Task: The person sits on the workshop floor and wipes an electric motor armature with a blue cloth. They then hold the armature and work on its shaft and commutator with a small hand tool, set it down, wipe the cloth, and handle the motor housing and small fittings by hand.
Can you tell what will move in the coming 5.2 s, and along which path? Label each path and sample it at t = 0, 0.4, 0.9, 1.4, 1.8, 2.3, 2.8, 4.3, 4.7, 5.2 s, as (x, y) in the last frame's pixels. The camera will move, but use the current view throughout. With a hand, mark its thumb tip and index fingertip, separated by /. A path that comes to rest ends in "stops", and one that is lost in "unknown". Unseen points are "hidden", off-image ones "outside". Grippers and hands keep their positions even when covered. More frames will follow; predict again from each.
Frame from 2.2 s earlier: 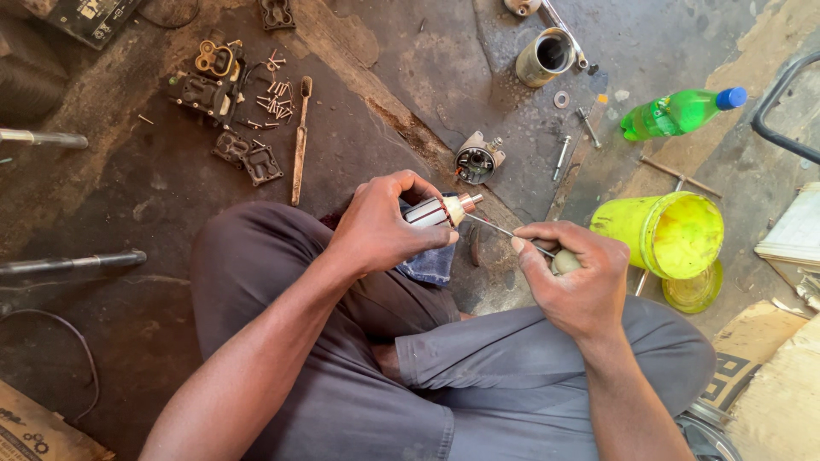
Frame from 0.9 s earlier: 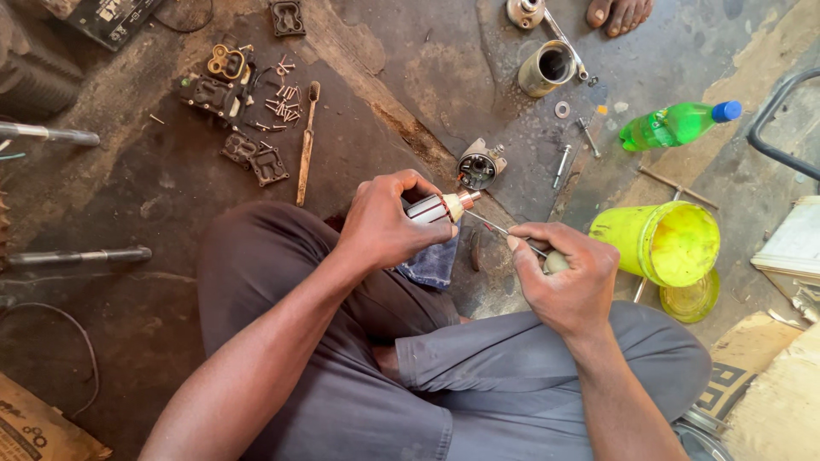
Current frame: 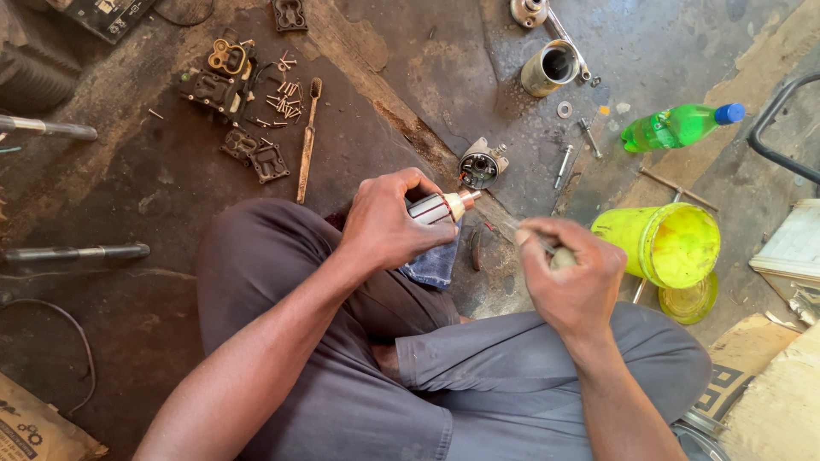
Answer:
motor armature with copper commutator: (437, 207) (439, 203) (439, 206) (436, 213) (432, 227) (428, 215) (428, 218) (429, 224) stops
small wooden-handled screwdriver: (533, 241) (536, 239) (530, 242) (524, 245) (521, 249) (534, 249) (518, 251) (517, 246) (546, 233) (530, 251)
left hand: (453, 231)/(435, 202) (451, 223)/(441, 196) (451, 226)/(442, 201) (455, 238)/(439, 203) (443, 249)/(439, 225) (442, 240)/(433, 216) (444, 246)/(438, 214) (447, 245)/(443, 224) (451, 248)/(447, 231) (445, 252)/(425, 209)
right hand: (527, 232)/(531, 223) (530, 238)/(532, 228) (523, 242)/(524, 232) (517, 243)/(522, 232) (516, 249)/(516, 237) (528, 246)/(527, 236) (513, 248)/(512, 237) (516, 244)/(513, 231) (545, 233)/(544, 221) (524, 249)/(523, 238)

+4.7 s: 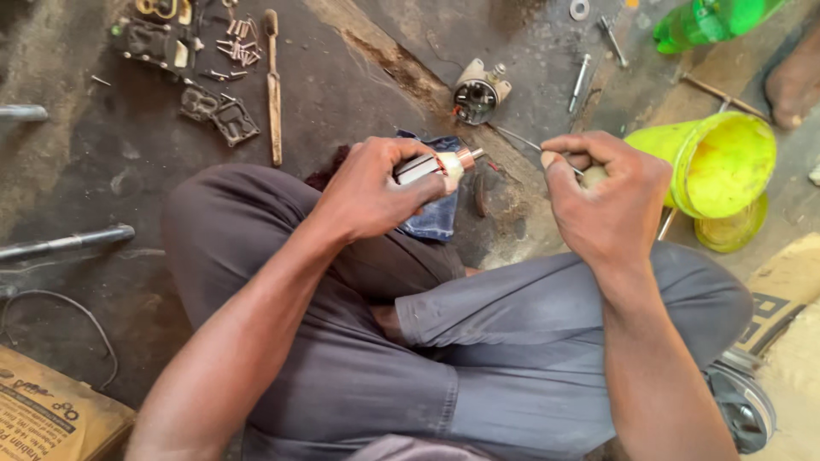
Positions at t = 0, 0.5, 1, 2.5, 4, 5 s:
motor armature with copper commutator: (429, 168) (429, 161) (429, 162) (429, 162) (456, 171) (383, 147)
small wooden-handled screwdriver: (559, 159) (540, 183) (534, 185) (531, 183) hidden hidden
blue denim cloth: (432, 213) (432, 213) (432, 213) (432, 213) (432, 213) (421, 177)
left hand: (448, 188)/(444, 169) (443, 194)/(418, 146) (440, 194)/(415, 152) (436, 190)/(411, 143) (464, 190)/(450, 134) (367, 165)/(399, 93)
right hand: (558, 159)/(556, 145) (532, 181)/(531, 168) (527, 185)/(524, 172) (522, 180)/(520, 168) (495, 201)/(506, 183) (423, 168)/(429, 141)

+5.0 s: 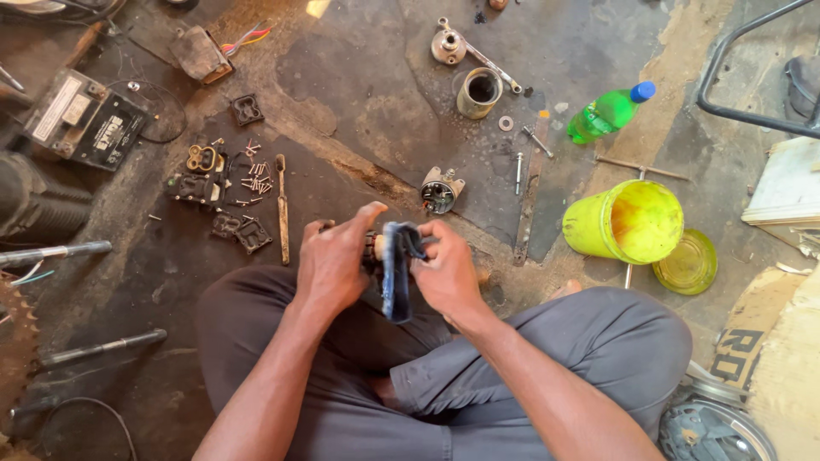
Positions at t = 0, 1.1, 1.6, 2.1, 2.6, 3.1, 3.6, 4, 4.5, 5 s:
motor armature with copper commutator: (374, 247) (410, 124) (394, 120) stops
blue denim cloth: (398, 266) (372, 285) (436, 224) (455, 228) (453, 221) (437, 237) (362, 292) (383, 305) (434, 313) (415, 286)
left hand: (361, 263)/(380, 206) (416, 129)/(430, 55) (277, 165)/(380, 137) (439, 286)/(418, 218) (324, 262)/(377, 211) (328, 259)/(433, 242) (351, 282)/(420, 221) (372, 306)/(430, 234) (445, 284)/(360, 203) (456, 273)/(394, 244)
right hand: (408, 259)/(410, 237) (378, 285)/(387, 273) (443, 197)/(437, 192) (462, 207)/(461, 218) (468, 214)/(464, 195) (498, 198)/(488, 194) (410, 327)/(383, 279) (435, 298)/(409, 289) (463, 324)/(450, 283) (427, 291)/(434, 283)

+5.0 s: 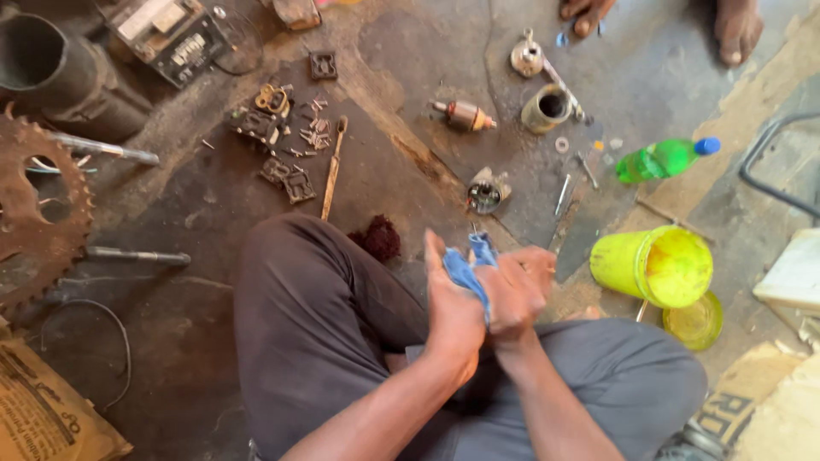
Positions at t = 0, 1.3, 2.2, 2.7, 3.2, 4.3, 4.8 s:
blue denim cloth: (469, 270) (470, 294) (468, 274) (463, 264) (505, 271) (537, 234) (473, 298)
left hand: (488, 272)/(430, 231) (451, 253)/(451, 258) (461, 282)/(462, 247) (474, 353)/(468, 345) (409, 246)/(493, 256) (558, 413)/(523, 377) (519, 440)/(480, 395)
right hand: (465, 281)/(474, 274) (483, 284)/(486, 273) (490, 295)/(483, 277) (500, 262)/(478, 236) (531, 243)/(540, 270) (583, 217)/(524, 213) (474, 303)/(470, 271)

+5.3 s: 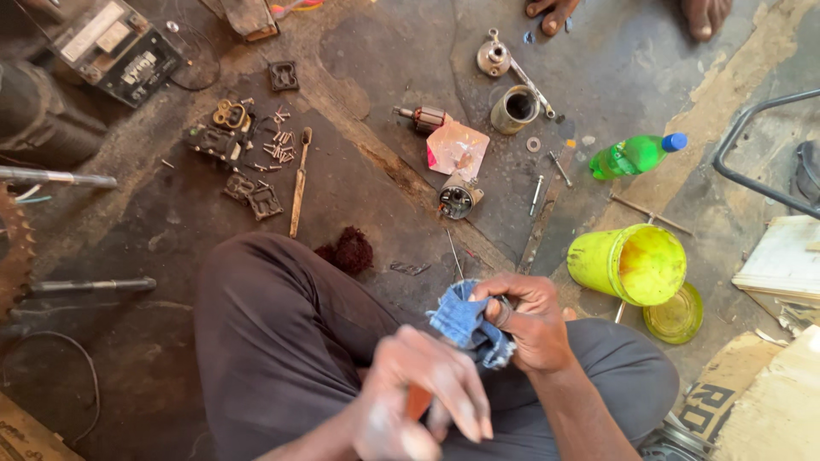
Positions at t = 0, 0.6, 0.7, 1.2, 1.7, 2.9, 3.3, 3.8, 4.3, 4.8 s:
blue denim cloth: (469, 321) (462, 304) (458, 300) (490, 305) (462, 309) (498, 290) (500, 285) (453, 303) (498, 309) (422, 350)
left hand: (419, 431)/(459, 425) (495, 454)/(457, 402) (496, 445)/(450, 395) (493, 451)/(488, 425) (492, 446)/(456, 396) (504, 456)/(441, 434) (507, 443)/(459, 411) (466, 451)/(448, 416) outside/(456, 416) (429, 409)/(421, 403)
right hand: (486, 308)/(476, 298) (484, 283)/(450, 263) (465, 291)/(451, 276) (512, 260)/(469, 273) (464, 295)/(454, 298) (553, 239)/(471, 217) (566, 278)/(518, 252) (471, 305)/(457, 312) (470, 311)/(481, 286) (407, 342)/(414, 337)

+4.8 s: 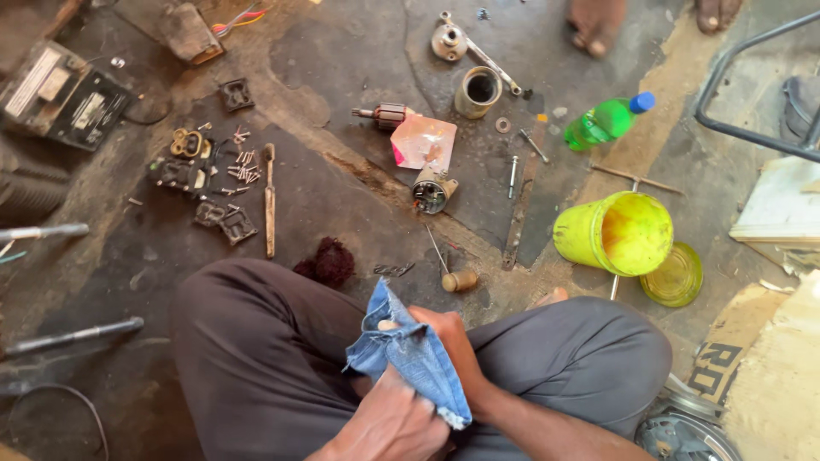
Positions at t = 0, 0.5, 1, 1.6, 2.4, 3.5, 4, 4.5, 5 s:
blue denim cloth: (409, 351) (447, 347) (483, 290) (387, 255) (374, 268) stops
round metal motor end housing: (433, 192) (433, 192) (433, 192) (433, 192) (442, 174) (499, 367) (503, 338) (436, 173) (433, 192)
left hand: (429, 407)/(421, 401) (448, 435)/(422, 445) (388, 390)/(391, 376) (387, 303)/(365, 258) (387, 287)/(376, 251) (484, 413)/(496, 305) (496, 409)/(509, 295) (431, 205)/(436, 131) (426, 220)/(429, 155)
right hand: (399, 343)/(407, 336) (434, 344)/(430, 342) (481, 283)/(479, 274) (400, 243)/(413, 226) (442, 203)/(436, 144) (509, 420)/(533, 324) (550, 337)/(534, 318) (492, 180)/(473, 176) (484, 200)/(470, 190)

